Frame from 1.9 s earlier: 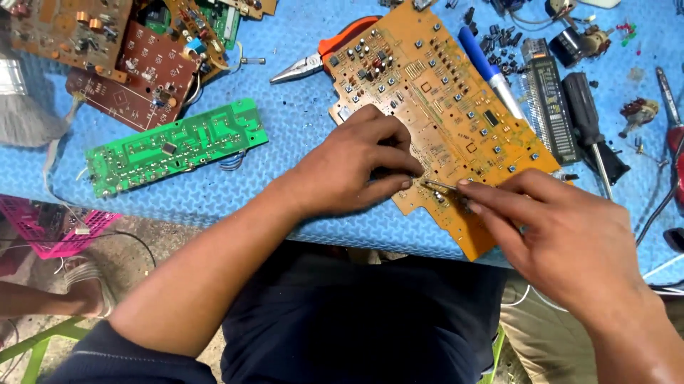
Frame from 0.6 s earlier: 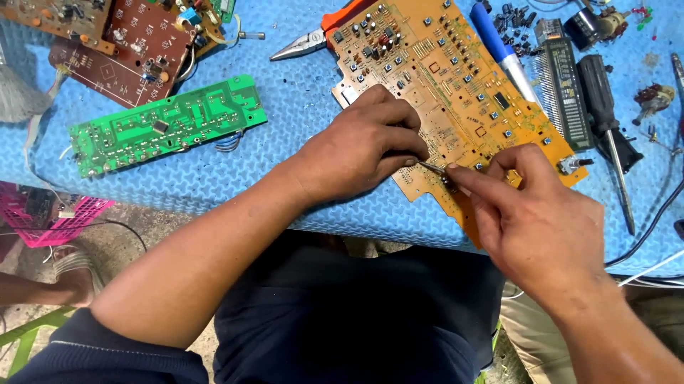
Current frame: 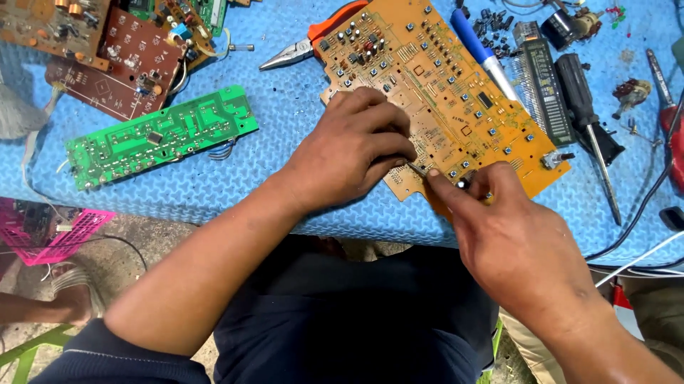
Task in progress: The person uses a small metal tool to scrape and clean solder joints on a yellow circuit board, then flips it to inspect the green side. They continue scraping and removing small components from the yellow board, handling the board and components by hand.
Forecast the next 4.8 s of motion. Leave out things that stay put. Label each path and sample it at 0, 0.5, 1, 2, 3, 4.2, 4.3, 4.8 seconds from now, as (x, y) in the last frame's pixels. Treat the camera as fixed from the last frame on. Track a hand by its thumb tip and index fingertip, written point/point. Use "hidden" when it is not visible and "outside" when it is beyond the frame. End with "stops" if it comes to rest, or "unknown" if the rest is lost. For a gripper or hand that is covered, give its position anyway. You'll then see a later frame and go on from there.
large yellow circuit board with green back: (438, 101) (433, 103) (433, 101) (435, 97) (453, 99) (448, 95) stops
small thin screwdriver: (425, 173) (422, 174) (419, 170) (435, 185) (443, 191) (435, 183) (435, 187) (472, 195)
left hand: (409, 160)/(411, 156) (406, 161)/(405, 160) (405, 160)/(403, 160) (404, 156)/(420, 146) stops
right hand: (452, 217)/(433, 179) (450, 214)/(432, 178) (447, 207)/(425, 172) (465, 218)/(445, 184) (460, 212)/(453, 191) (452, 203)/(445, 192) (452, 206)/(446, 193) (464, 207)/(470, 186)

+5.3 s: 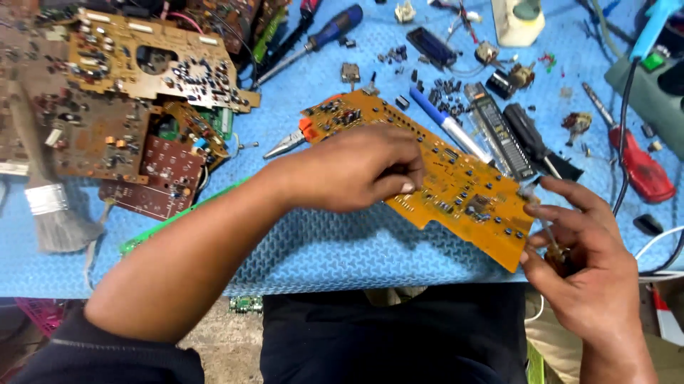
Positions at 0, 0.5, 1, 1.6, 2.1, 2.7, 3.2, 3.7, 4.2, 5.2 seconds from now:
large yellow circuit board with green back: (433, 171) (503, 43) (431, 58) (341, 123) (348, 185) (339, 177) (337, 159) (318, 156) (314, 158) (311, 154)
small thin screwdriver: (552, 240) outside outside (447, 117) (411, 239) (337, 192) (346, 204) (357, 193) (348, 208) (346, 204)
left hand: (410, 186)/(409, 186) (437, 38)/(448, 53) (367, 96)/(388, 76) (316, 169)/(315, 150) (330, 250)/(318, 232) (307, 222)/(303, 196) (303, 225)/(299, 208) (349, 222)/(328, 260) (349, 220)/(348, 243) (347, 218)/(332, 250)
right hand: (526, 252)/(534, 213) outside outside (383, 196)/(395, 151) (400, 287)/(392, 234) (369, 212)/(344, 192) (371, 218)/(352, 205) (389, 207)/(363, 189) (366, 217)/(354, 203) (368, 214)/(353, 199)

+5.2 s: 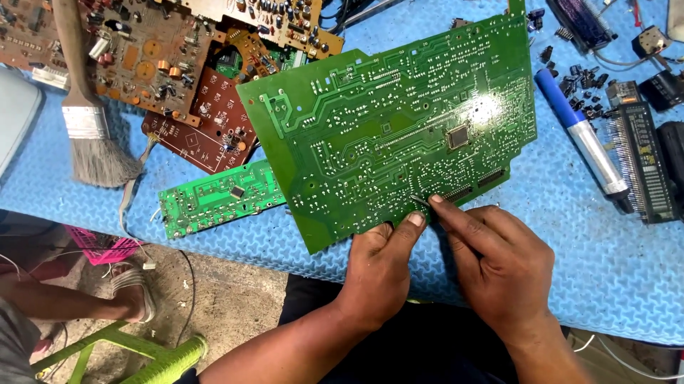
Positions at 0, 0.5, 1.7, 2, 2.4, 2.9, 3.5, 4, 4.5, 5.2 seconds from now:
large yellow circuit board with green back: (393, 130) (398, 128) (399, 123) (395, 123) (395, 126) (397, 130) (406, 119) (418, 122) (418, 123) (411, 124)
left hand: (419, 217)/(394, 251) (421, 216)/(401, 250) (419, 213)/(395, 251) (417, 213)/(392, 250) (417, 214)/(397, 251) (416, 217)/(390, 254) (406, 210)/(394, 236) (410, 217)/(419, 207) (410, 222)/(415, 231) (409, 222)/(417, 239)
right hand: (450, 220)/(438, 199) (447, 225)/(428, 201) (450, 220)/(435, 199) (446, 220)/(431, 199) (450, 232)/(432, 200) (453, 246)/(429, 204) (458, 232)/(446, 197) (449, 239)/(434, 207) (441, 243)/(433, 211) (435, 243)/(433, 210)

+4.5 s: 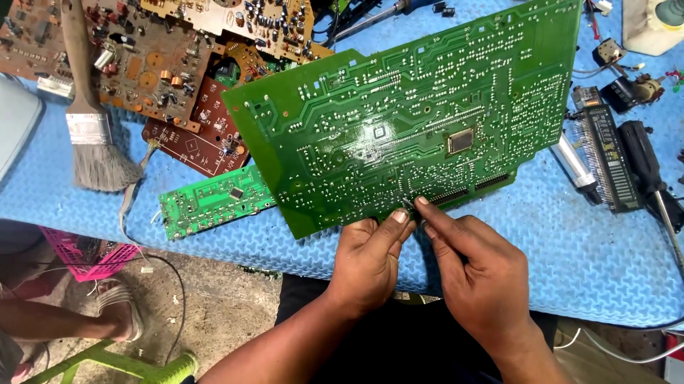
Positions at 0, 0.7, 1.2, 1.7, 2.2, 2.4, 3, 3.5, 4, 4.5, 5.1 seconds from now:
large yellow circuit board with green back: (406, 123) (399, 124) (387, 123) (390, 112) (392, 108) (396, 110) (394, 111) (391, 112) (396, 109) (389, 108) (390, 108)
small thin screwdriver: (413, 206) (412, 205) (409, 204) (416, 194) (420, 192) (419, 194) (420, 190) (415, 195) stops
left hand: (402, 216)/(407, 224) (401, 216)/(409, 231) (404, 214)/(403, 249) (412, 205)/(418, 229) (415, 204)/(431, 216) (414, 205)/(406, 242) (413, 202)/(430, 213) (410, 205)/(407, 237) (410, 201)/(421, 216) stops

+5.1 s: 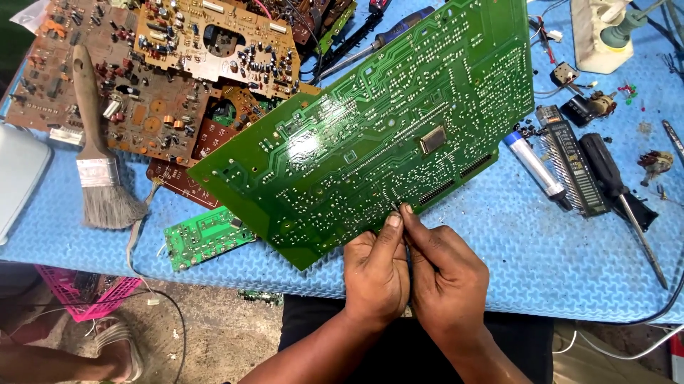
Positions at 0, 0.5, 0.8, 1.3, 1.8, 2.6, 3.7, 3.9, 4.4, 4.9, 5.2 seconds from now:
large yellow circuit board with green back: (372, 137) (372, 133) (373, 131) (383, 124) (376, 122) (536, 222) (516, 157) (514, 157) (506, 160) (500, 169) (471, 189)
left hand: (397, 219)/(409, 232) (395, 213)/(404, 242) (396, 211)/(400, 247) (398, 205)/(403, 244) (392, 205)/(401, 234) (401, 216)/(449, 206) (429, 210)/(429, 181) (431, 209)/(432, 190) (436, 214)/(434, 197) (423, 215)/(440, 220) (434, 242)/(433, 237)
right hand: (408, 241)/(408, 211) (405, 238)/(407, 209) (406, 238)/(407, 209) (410, 239)/(410, 207) (410, 238)/(408, 204) (533, 235)/(539, 201) (572, 233)/(571, 162) (568, 233)/(567, 163) (571, 237)/(569, 164) (579, 204)/(574, 152) (536, 187)/(539, 186)

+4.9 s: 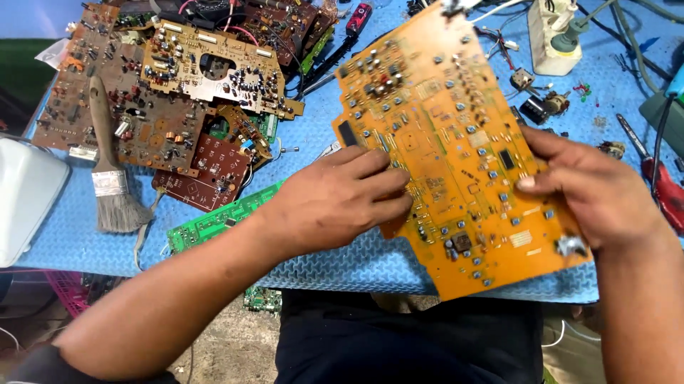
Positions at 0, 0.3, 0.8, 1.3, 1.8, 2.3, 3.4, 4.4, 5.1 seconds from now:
large yellow circuit board with green back: (454, 155) (434, 175) (418, 188) (416, 189) (413, 190) (417, 190) (404, 187) stops
small thin screwdriver: hidden hidden hidden (471, 168) (487, 182) (515, 172) (407, 206) (405, 207) (397, 210)
left hand: (387, 195)/(400, 198) (399, 219)/(399, 215) (386, 226)/(385, 220) (388, 224)/(391, 219) (385, 222)/(382, 221) (389, 221)/(391, 216) (388, 218)/(393, 209) (391, 218)/(389, 215) (390, 217)/(382, 215)
right hand: (527, 182)/(524, 139) (494, 172)/(496, 170) (455, 182)/(442, 148) (484, 174)/(477, 160) (495, 189)/(490, 176) (509, 177)/(500, 154) (432, 200)/(412, 199) (431, 202)/(409, 201) (400, 211)/(416, 210)

